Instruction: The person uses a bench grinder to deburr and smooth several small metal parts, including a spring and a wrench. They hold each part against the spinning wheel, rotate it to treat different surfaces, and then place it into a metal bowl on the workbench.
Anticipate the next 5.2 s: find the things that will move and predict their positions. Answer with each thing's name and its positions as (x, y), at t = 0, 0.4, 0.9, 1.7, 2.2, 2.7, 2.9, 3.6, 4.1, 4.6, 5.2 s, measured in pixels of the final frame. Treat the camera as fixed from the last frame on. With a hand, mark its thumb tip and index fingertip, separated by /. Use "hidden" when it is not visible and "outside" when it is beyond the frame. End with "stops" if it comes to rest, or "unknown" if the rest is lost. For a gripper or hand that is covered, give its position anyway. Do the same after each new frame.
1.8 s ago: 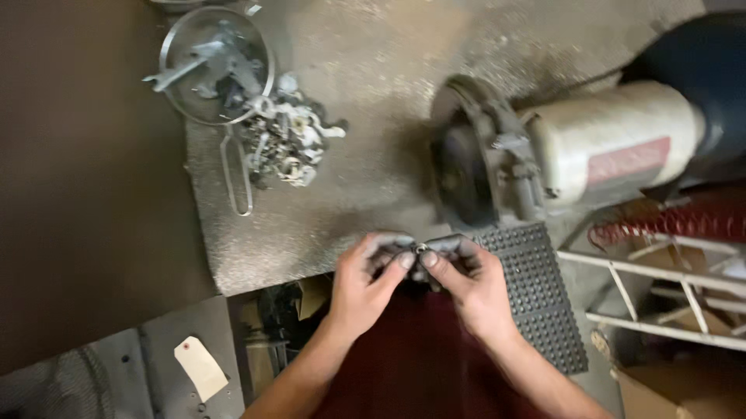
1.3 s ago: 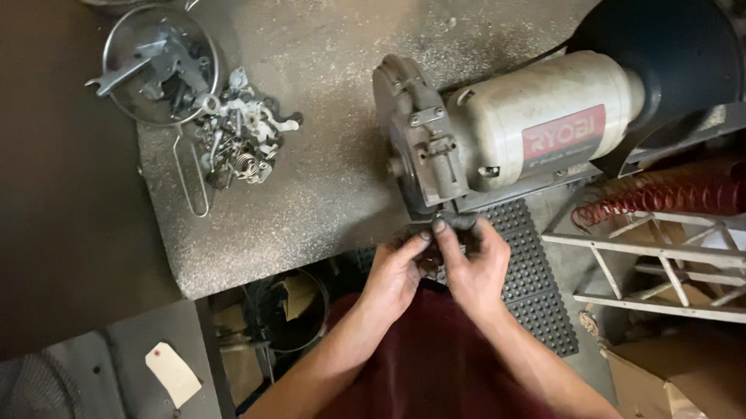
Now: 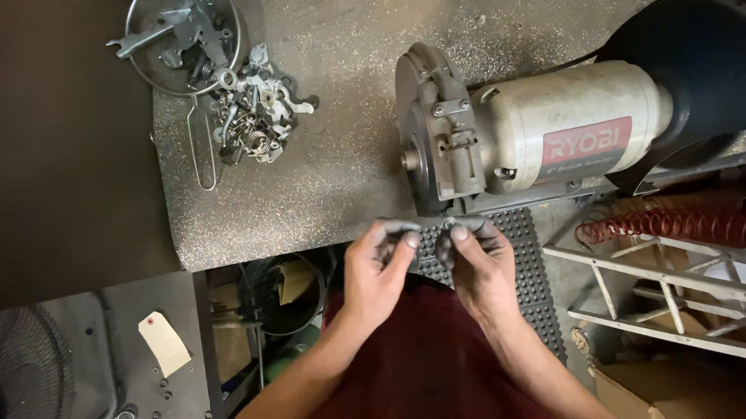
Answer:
left hand: (414, 236)/(416, 225) (436, 238)/(438, 241) (441, 219)/(437, 226) (443, 228)/(445, 228) (443, 223)/(444, 228) (436, 216)/(441, 217) (444, 228)/(445, 228) (435, 219)/(434, 223) (441, 225)/(440, 228) (437, 224)/(435, 225) (441, 230)/(442, 229)
right hand: (455, 228)/(450, 225) (437, 252)/(440, 234) (451, 217)/(452, 215) (454, 234)/(459, 239) (451, 217)/(458, 223) (459, 224)/(458, 230) (452, 232)/(456, 231) (445, 215)/(452, 227) (450, 226)/(454, 225) (447, 214)/(457, 224) (458, 232)/(470, 241)

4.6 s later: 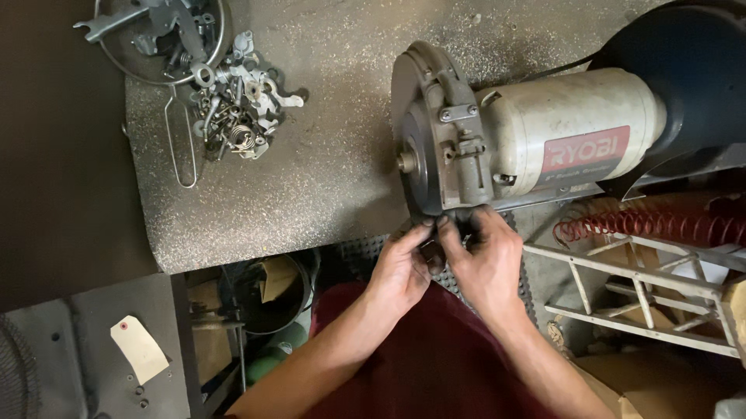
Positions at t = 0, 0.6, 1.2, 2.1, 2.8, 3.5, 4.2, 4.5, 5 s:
small metal washer: (437, 218) (443, 229) (438, 242) (449, 215) (444, 242) (448, 214) (431, 247) (428, 245) (435, 217)
left hand: (432, 228)/(430, 229) (438, 235)/(438, 233) (429, 253)/(432, 251) (434, 245)/(441, 243) (423, 258)/(432, 245) (431, 265)/(429, 244) (423, 254)/(422, 244) (425, 241)/(425, 249) (433, 218)/(428, 225)
right hand: (444, 219)/(454, 229) (455, 237)/(466, 246) (446, 247)/(440, 242) (456, 225)/(461, 228) (439, 250)/(435, 248) (457, 218)/(458, 225) (445, 249)/(441, 260) (436, 252)/(435, 241) (441, 217)/(439, 220)

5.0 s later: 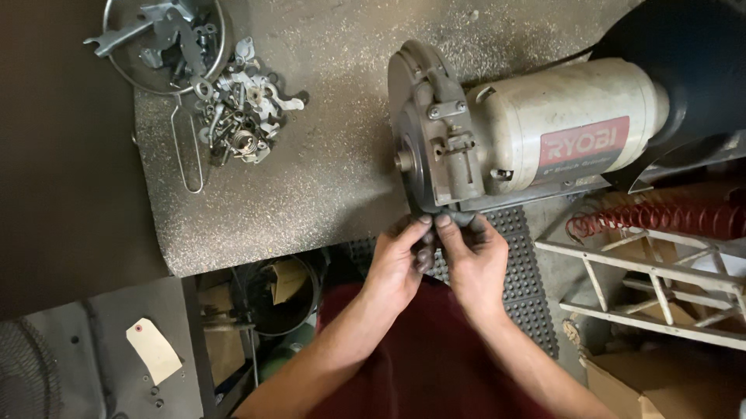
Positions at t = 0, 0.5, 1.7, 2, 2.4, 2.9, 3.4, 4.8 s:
small metal washer: (435, 215) (446, 221) (440, 230) (437, 230) (436, 216) (443, 227) (435, 218) hidden
left hand: (432, 217)/(428, 224) (444, 224)/(444, 231) (437, 237)/(435, 239) (435, 236)/(432, 228) (431, 221)/(432, 224) (442, 238)/(435, 228) (433, 216)/(429, 224) (159, 136)/(134, 131)
right hand: (440, 215)/(438, 218) (454, 226)/(448, 231) (446, 230)/(446, 234) (448, 235)/(456, 245) (444, 220)/(442, 226) (452, 229)/(451, 236) (444, 224)/(441, 223) (234, 210)/(233, 223)

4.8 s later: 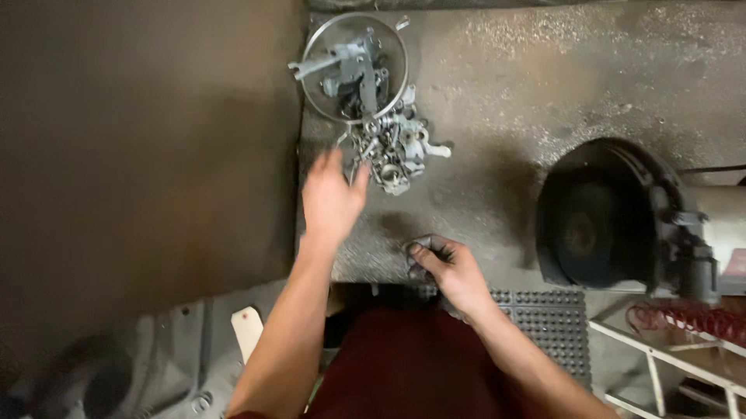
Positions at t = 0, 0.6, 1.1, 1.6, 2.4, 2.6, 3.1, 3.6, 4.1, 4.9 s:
metal coil spring: (390, 175) (387, 168) (387, 160) (488, 251) (593, 322) (595, 323) (590, 320) (593, 312) (608, 317) (597, 306)
left hand: (365, 167)/(343, 158) (386, 178)/(384, 170) (379, 159)/(381, 146) (481, 246)/(487, 233) (584, 339)/(584, 323) (587, 342)/(590, 328) (582, 332)/(582, 322) (585, 323)/(583, 316) (597, 322)/(591, 316) (575, 315)/(584, 311)
right hand: (413, 245)/(406, 255) (413, 215)/(409, 228) (407, 191)/(418, 179) (484, 268)/(490, 257) (583, 336)/(585, 331) (585, 335)/(587, 330) (581, 333)/(583, 327) (587, 325)/(587, 323) (604, 330)/(602, 332) (603, 318)/(596, 318)

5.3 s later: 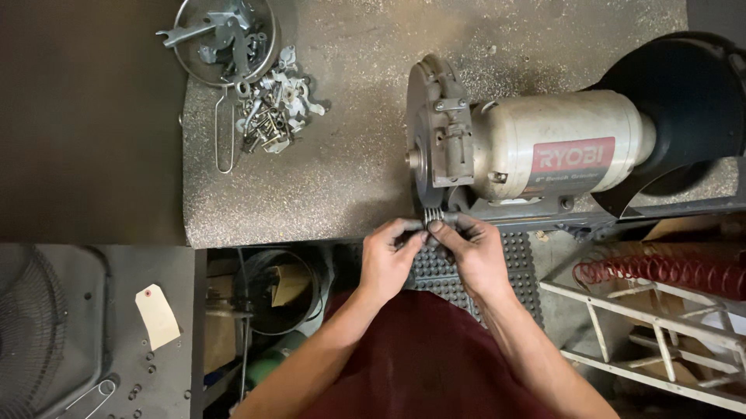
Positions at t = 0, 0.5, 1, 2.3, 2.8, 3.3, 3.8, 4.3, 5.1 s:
left hand: (425, 234)/(426, 226) (421, 233)/(423, 227) (429, 233)/(426, 230) (433, 229)/(429, 218) (429, 215)/(427, 226) (431, 217)/(426, 230) (426, 223)/(424, 239) (427, 222)/(425, 235) (421, 231)/(428, 231)
right hand: (430, 222)/(428, 225) (426, 219)/(424, 222) (437, 230)/(433, 225) (431, 240)/(428, 234) (430, 230)/(423, 227) (426, 227)/(422, 232) (425, 230)/(421, 224) (432, 223)/(425, 221) (426, 226)/(420, 218)

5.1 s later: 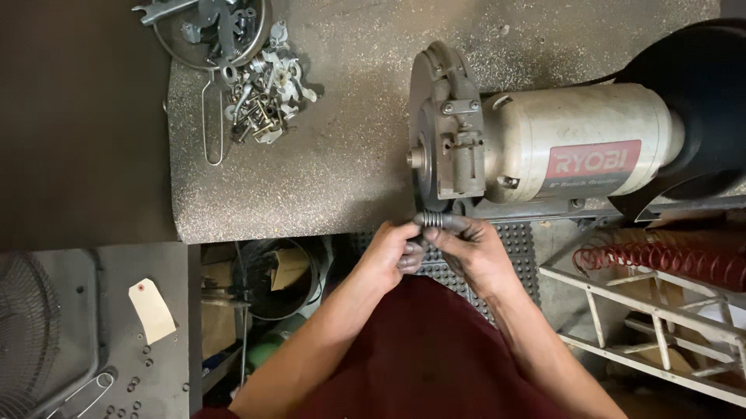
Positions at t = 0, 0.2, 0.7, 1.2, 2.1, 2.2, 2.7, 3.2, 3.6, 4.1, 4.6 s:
left hand: (422, 231)/(429, 230) (429, 229)/(428, 238) (437, 219)/(435, 227) (425, 217)/(427, 226) (424, 212)/(423, 213) (425, 216)/(421, 221) (434, 204)/(431, 213) (417, 212)/(419, 218) (443, 221)/(441, 224) (429, 226)/(430, 223) (431, 238)/(423, 220)
right hand: (427, 231)/(421, 221) (430, 233)/(421, 224) (440, 238)/(433, 230) (453, 226)/(440, 232) (430, 229)/(436, 222) (433, 234)/(440, 225) (431, 235)/(442, 236) (428, 219)/(438, 223) (452, 238)/(462, 234) (438, 246)/(451, 237) (429, 251)/(444, 234)

